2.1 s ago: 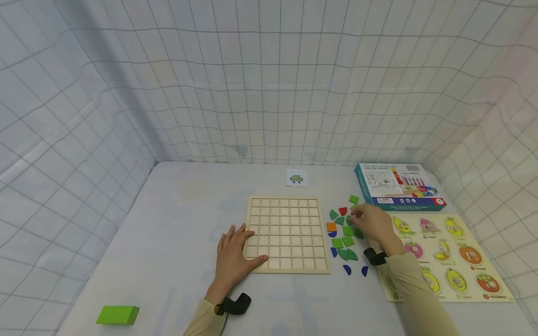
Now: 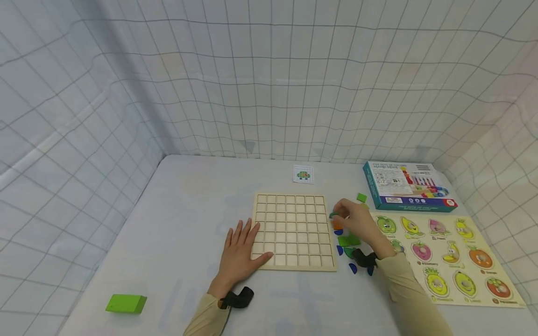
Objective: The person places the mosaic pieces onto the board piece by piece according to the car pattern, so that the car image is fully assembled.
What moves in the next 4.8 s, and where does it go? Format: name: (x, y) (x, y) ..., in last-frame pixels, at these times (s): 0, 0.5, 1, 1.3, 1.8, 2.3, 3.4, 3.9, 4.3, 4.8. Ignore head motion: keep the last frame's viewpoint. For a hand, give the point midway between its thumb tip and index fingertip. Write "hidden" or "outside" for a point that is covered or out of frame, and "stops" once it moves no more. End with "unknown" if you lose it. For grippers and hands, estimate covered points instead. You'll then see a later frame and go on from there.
dark green quarter-circle tile: (332, 216) (301, 216) (282, 217) stops
right hand: (324, 216) (294, 215) (276, 215) (273, 216) (275, 216) (273, 217) (329, 206) (345, 224) (348, 229) (349, 229)

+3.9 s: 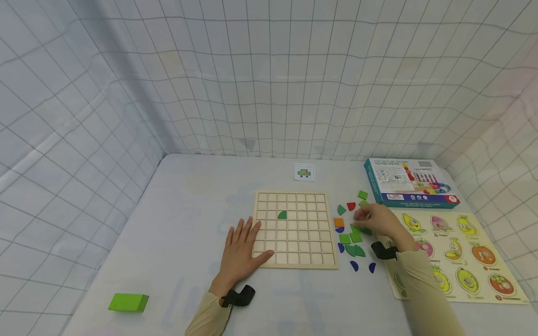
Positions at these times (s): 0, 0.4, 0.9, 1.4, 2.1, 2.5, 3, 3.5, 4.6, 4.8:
light green square tile: (356, 229) (356, 229) (356, 229) (357, 227) (348, 218) (321, 216) (296, 216) stops
right hand: (345, 222) (349, 227) (350, 227) (350, 228) (337, 217) (312, 216) (289, 214) stops

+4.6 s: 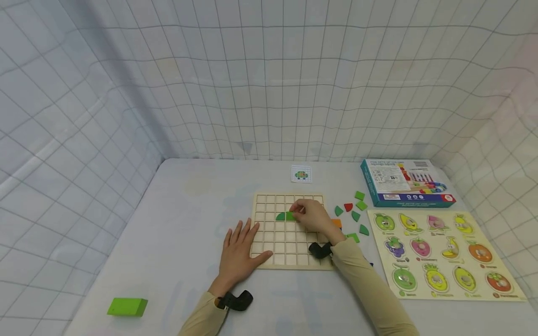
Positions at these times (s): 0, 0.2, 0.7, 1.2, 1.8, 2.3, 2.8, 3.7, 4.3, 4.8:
dark green quarter-circle tile: (364, 230) (364, 230) (364, 230) (364, 230) (364, 230) (364, 230) (363, 228) (361, 230) (327, 220) (308, 215)
right hand: (283, 214) (283, 215) (282, 216) (285, 218) (332, 220) (352, 230) (352, 231) (350, 230) (318, 221) (300, 217)

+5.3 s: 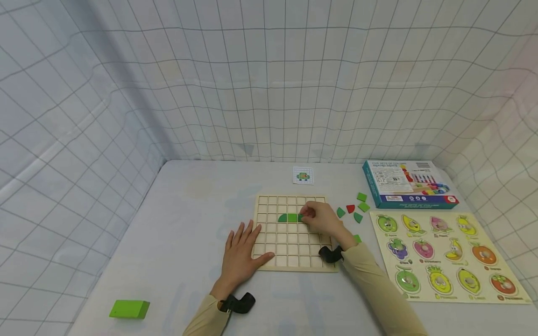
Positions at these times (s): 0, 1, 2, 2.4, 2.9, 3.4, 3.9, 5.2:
dark green quarter-circle tile: (358, 217) (358, 217) (358, 217) (358, 217) (358, 217) (358, 217) (358, 219) (296, 230)
right hand: (293, 217) (293, 217) (303, 224) (331, 219) (348, 219) (350, 218) (349, 220) (288, 231)

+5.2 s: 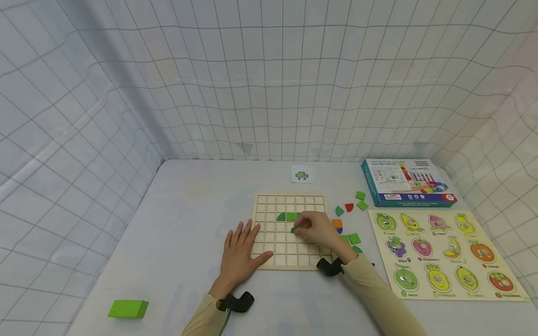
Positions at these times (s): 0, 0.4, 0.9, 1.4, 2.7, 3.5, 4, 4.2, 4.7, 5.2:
dark green quarter-circle tile: (294, 230) (275, 228) (270, 226) stops
right hand: (286, 230) (269, 227) (262, 224) (262, 225) (281, 223) (340, 235) stops

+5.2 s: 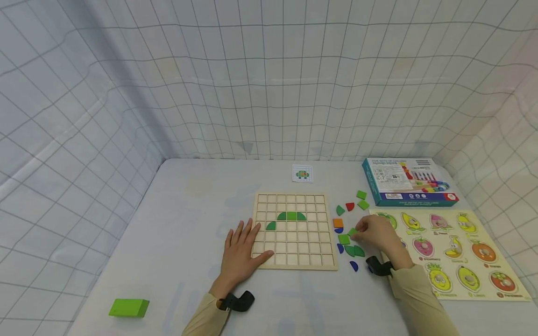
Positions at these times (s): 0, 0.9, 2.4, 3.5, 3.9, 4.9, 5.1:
light green square tile: (353, 232) (353, 233) (281, 224) stops
right hand: (345, 234) (344, 233) (275, 224) (275, 224) (280, 225) (325, 223) (325, 223)

